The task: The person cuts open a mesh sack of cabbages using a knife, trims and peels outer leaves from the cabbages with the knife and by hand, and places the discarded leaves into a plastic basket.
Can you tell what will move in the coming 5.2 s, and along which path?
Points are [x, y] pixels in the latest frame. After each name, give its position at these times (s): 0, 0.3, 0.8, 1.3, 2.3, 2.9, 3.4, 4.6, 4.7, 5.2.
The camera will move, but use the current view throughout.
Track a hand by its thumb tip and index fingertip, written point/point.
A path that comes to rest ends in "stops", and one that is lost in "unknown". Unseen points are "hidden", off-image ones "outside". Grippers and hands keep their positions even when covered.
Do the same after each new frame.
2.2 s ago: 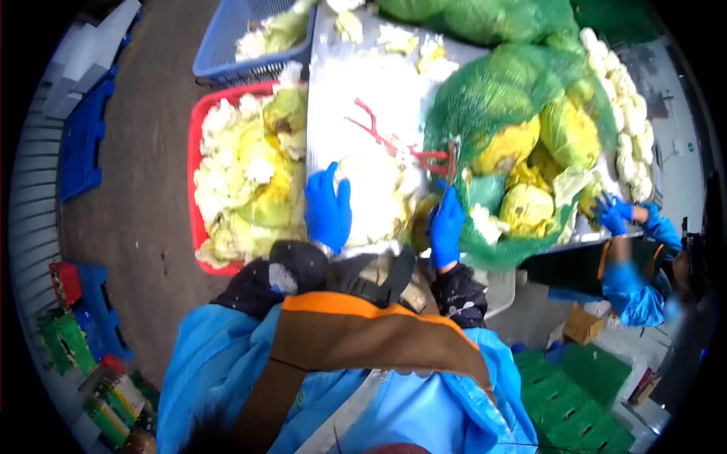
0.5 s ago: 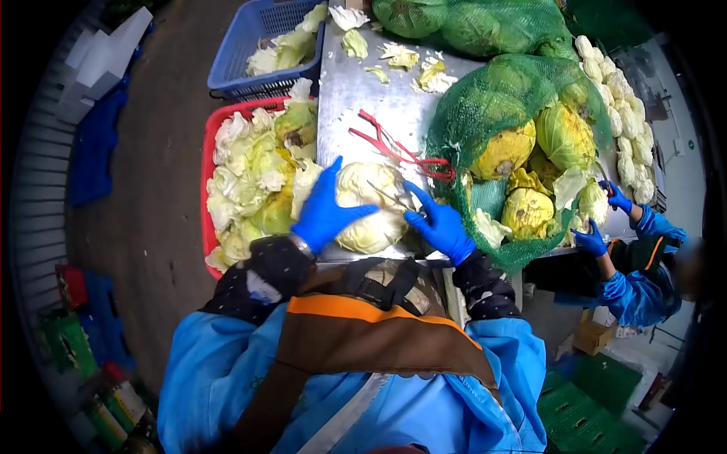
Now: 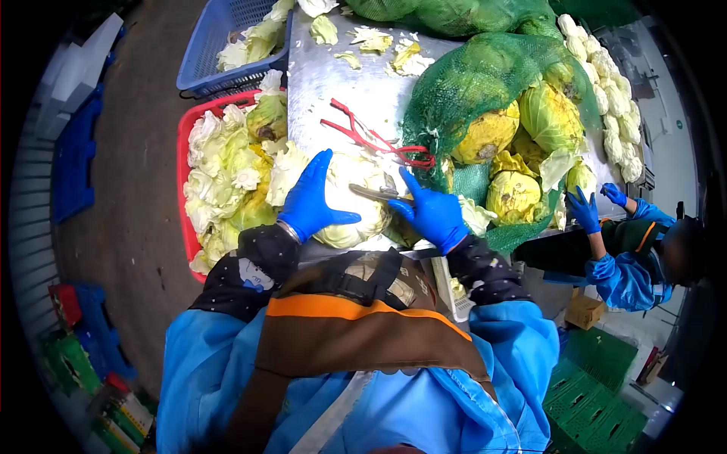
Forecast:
pale cabbage head: [352, 202] [352, 200] [356, 207] [366, 198] [367, 197] [360, 199] [361, 216] [377, 200] [381, 198] [388, 193]
knife with wooden handle: [378, 195] [393, 180] hidden hidden hidden hidden [393, 163] hidden hidden hidden
bunch of outer cabbage leaves: hidden hidden hidden hidden [370, 146] [358, 145] [412, 151] stops
left hand: [358, 215]/[329, 151] [361, 218]/[324, 154] [372, 201]/[369, 164] [333, 180]/[326, 162] [351, 177]/[333, 143] [352, 179]/[336, 153] [381, 200]/[366, 167] [363, 169]/[357, 158] [361, 167]/[357, 159] [365, 165]/[367, 159]
right hand: [392, 205]/[405, 166] [387, 186]/[397, 174] [420, 164]/[412, 178] [410, 234]/[422, 209] [400, 183]/[408, 172] [374, 156]/[386, 149] [390, 182]/[399, 165] [422, 241]/[436, 214] [422, 237]/[436, 211] [436, 221]/[440, 202]

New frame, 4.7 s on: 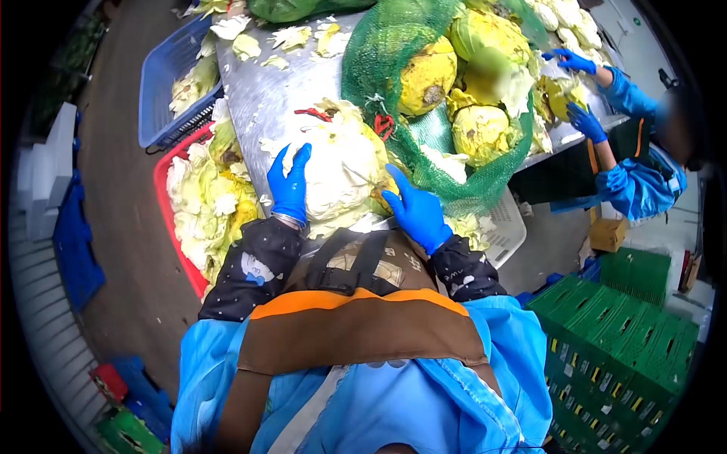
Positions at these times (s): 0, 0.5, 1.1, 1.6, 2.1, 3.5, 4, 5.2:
pale cabbage head: [337, 173] [340, 165] [335, 173] [319, 188] [327, 176] [306, 201] [305, 204] [315, 210]
knife with wooden handle: hidden hidden hidden hidden [385, 194] [309, 172] hidden [360, 160]
bunch of outer cabbage leaves: [349, 118] [349, 118] [352, 116] [319, 128] stops
left hand: [306, 150]/[303, 145] [308, 146]/[311, 141] [290, 161]/[300, 152] [307, 185]/[283, 151] [314, 173]/[289, 163] [296, 186]/[290, 165] [304, 195]/[297, 164] [327, 217]/[326, 177]
right hand: [387, 196]/[394, 166] [397, 176]/[397, 157] [357, 120]/[370, 113] [382, 226]/[384, 193] [391, 207]/[401, 182] [321, 195]/[327, 147] [345, 169]/[347, 151] [343, 193]/[338, 157]

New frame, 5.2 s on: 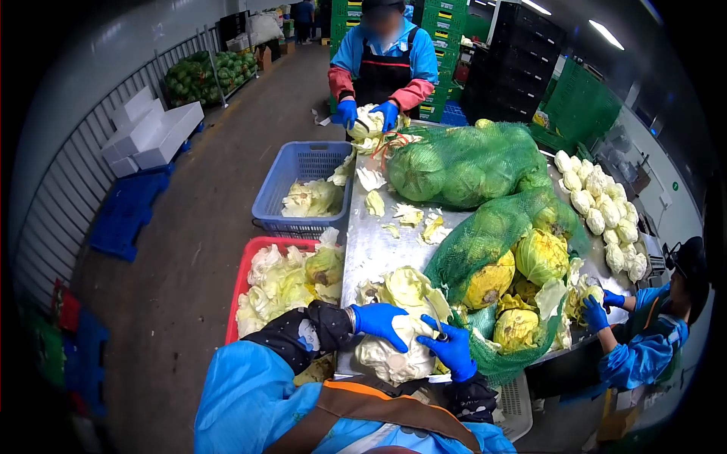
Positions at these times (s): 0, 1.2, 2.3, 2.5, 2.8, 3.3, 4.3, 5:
pale cabbage head: [395, 344] [390, 321] [370, 275] [380, 286] [419, 306] [555, 251] [612, 215] hidden
knife with wooden handle: [437, 325] hidden [489, 283] [467, 303] [457, 321] [552, 303] [575, 225] [458, 295]
bunch of outer cabbage leaves: [409, 295] [409, 295] [409, 295] [409, 295] [409, 295] [400, 313] [397, 317] [269, 310]
left hand: [403, 350]/[409, 327] [357, 307]/[369, 297] [358, 268]/[376, 256] [363, 268]/[382, 259] [392, 282]/[396, 273] [452, 359]/[458, 320] [461, 353]/[450, 325] [307, 328]/[300, 311]
right hand: [419, 340]/[425, 318] [466, 352]/[456, 337] [452, 302]/[463, 275] [418, 315]/[444, 263] [443, 318]/[438, 305] [575, 272]/[558, 256] [561, 236]/[551, 224] [306, 324]/[301, 302]

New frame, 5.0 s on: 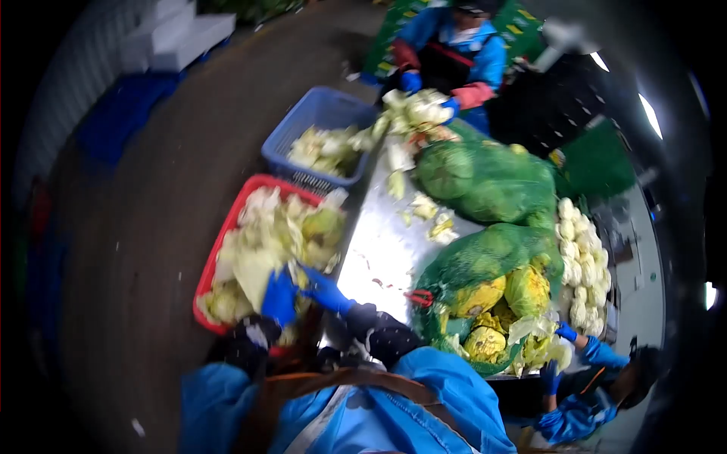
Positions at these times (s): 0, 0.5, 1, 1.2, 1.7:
knife with wooden handle: [457, 304] [374, 310] [380, 301] [350, 334] [326, 353]
bunch of outer cabbage leaves: [264, 263] [242, 267] stops
left hand: [300, 293]/[296, 273] [272, 290]/[266, 270] [257, 315]/[252, 289] [214, 360]/[205, 342] [138, 333]/[139, 331]
right hand: [305, 292]/[304, 266] [381, 316]/[383, 318] [374, 318]/[386, 315] [363, 347]/[367, 341] [278, 330]/[287, 319]

